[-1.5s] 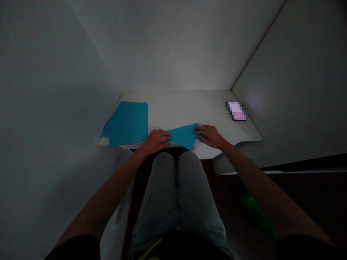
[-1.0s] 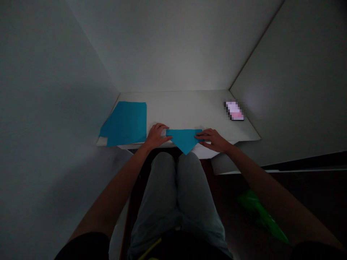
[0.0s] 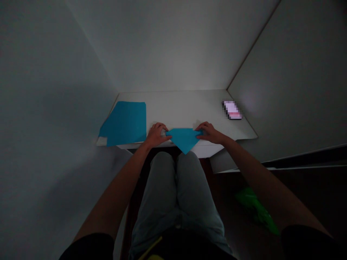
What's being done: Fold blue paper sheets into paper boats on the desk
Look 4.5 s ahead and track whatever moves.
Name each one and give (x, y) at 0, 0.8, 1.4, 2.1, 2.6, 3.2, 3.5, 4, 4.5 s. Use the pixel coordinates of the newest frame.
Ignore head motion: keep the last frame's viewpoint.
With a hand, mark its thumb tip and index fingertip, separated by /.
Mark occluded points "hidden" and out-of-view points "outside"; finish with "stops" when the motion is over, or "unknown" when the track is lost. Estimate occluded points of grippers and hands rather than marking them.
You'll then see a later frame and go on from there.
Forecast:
blue paper sheet (folded into boat): (184, 139) (182, 141) (184, 141) (181, 123) (180, 124) (180, 123) (180, 123) (182, 125) (181, 126)
left hand: (170, 137)/(168, 130) (167, 135)/(170, 134) (172, 142)/(172, 138) (170, 126)/(166, 124) (168, 126)/(167, 125) (171, 128)/(171, 127) stops
right hand: (197, 137)/(195, 131) (197, 137)/(195, 136) (198, 139)/(195, 138) (195, 122)/(195, 122) (191, 127)/(191, 123) (190, 125)/(191, 121) (190, 124)/(191, 122) (194, 121)/(195, 125) (190, 129)/(193, 128)

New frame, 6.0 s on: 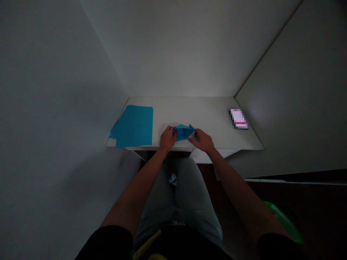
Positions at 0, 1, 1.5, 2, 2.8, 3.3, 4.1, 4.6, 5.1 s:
left hand: (176, 130)/(178, 129) (178, 134)/(178, 127) (179, 138)/(182, 133) (179, 132)/(179, 133) (177, 133)/(177, 130) (182, 137)/(181, 131) (177, 134)/(178, 125) (176, 130)/(176, 127) (174, 127)/(174, 129)
right hand: (187, 138)/(191, 132) (195, 134)/(194, 132) (194, 136)/(194, 132) (193, 134)/(192, 132) (188, 130)/(187, 130) (179, 132)/(181, 126) (182, 131)/(182, 124) (184, 131)/(184, 126) (185, 129)/(187, 130)

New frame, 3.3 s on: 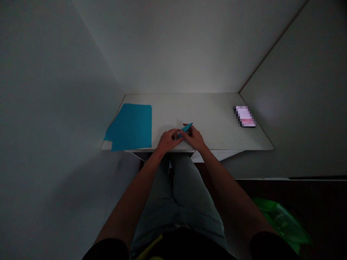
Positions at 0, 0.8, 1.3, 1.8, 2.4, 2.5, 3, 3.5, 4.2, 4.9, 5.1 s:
blue paper sheet (folded into boat): (184, 130) (180, 132) (181, 130) (181, 130) (182, 127) (182, 129) (178, 128) (181, 130) (228, 102) stops
left hand: (183, 137)/(182, 131) (178, 134)/(179, 124) (177, 130)/(177, 126) (174, 127)/(175, 129) (177, 128)/(173, 128) (178, 130)/(175, 130) (160, 120)/(166, 126) (161, 120)/(168, 125) (171, 124)/(173, 128) (145, 152)/(142, 141) (137, 147)/(141, 146)
right hand: (180, 132)/(183, 125) (184, 130)/(183, 123) (185, 131)/(185, 125) (187, 128)/(189, 130) (190, 126)/(194, 125) (187, 129)/(192, 127) (194, 124)/(191, 131) (194, 139)/(192, 138) (214, 114)/(218, 108) (207, 127)/(205, 126) (207, 127)/(206, 126)

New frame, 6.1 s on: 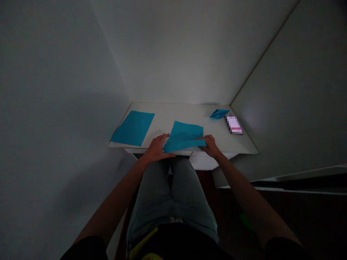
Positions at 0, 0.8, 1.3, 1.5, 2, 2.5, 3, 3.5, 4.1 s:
left hand: (175, 156)/(171, 135) (179, 149)/(181, 139) (177, 131)/(175, 132) (176, 130)/(175, 131) (184, 145)/(185, 138) (184, 148)/(185, 140) (181, 141)/(182, 139) (180, 145)/(182, 141) (176, 138)/(176, 136)

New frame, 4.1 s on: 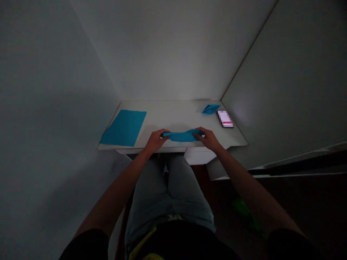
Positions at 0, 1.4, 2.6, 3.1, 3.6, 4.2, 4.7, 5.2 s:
blue paper sheet (folded into boat): (183, 136) (183, 144) (183, 144) (184, 148) (182, 128) stops
left hand: (170, 136)/(170, 134) (171, 143)/(169, 136) (169, 140)/(170, 139) (172, 148)/(171, 144) (170, 133)/(169, 131) (171, 133)/(169, 131) (171, 134)/(169, 131) (170, 131)/(168, 134)
right hand: (193, 134)/(191, 132) (194, 140)/(192, 134) (193, 139)/(194, 136) (194, 148)/(194, 143) (192, 131)/(194, 131) stops

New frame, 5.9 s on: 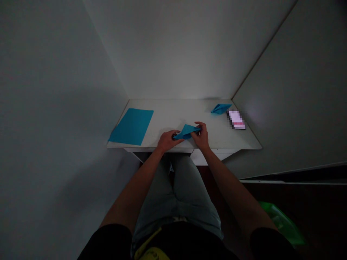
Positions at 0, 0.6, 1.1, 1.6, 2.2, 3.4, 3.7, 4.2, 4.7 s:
left hand: (183, 140)/(180, 133) (179, 134)/(178, 131) (174, 134)/(177, 130) (176, 138)/(182, 135) (178, 136)/(179, 132) (180, 136)/(180, 129) (182, 138)/(181, 131) (182, 136)/(182, 135) (192, 141)/(189, 138)
right hand: (192, 132)/(195, 124) (186, 133)/(183, 125) (194, 135)/(189, 132) (193, 140)/(188, 136) (191, 139)/(189, 133) (190, 137)/(190, 131) (190, 136)/(190, 134) (191, 133)/(192, 128) (188, 137)/(188, 130)

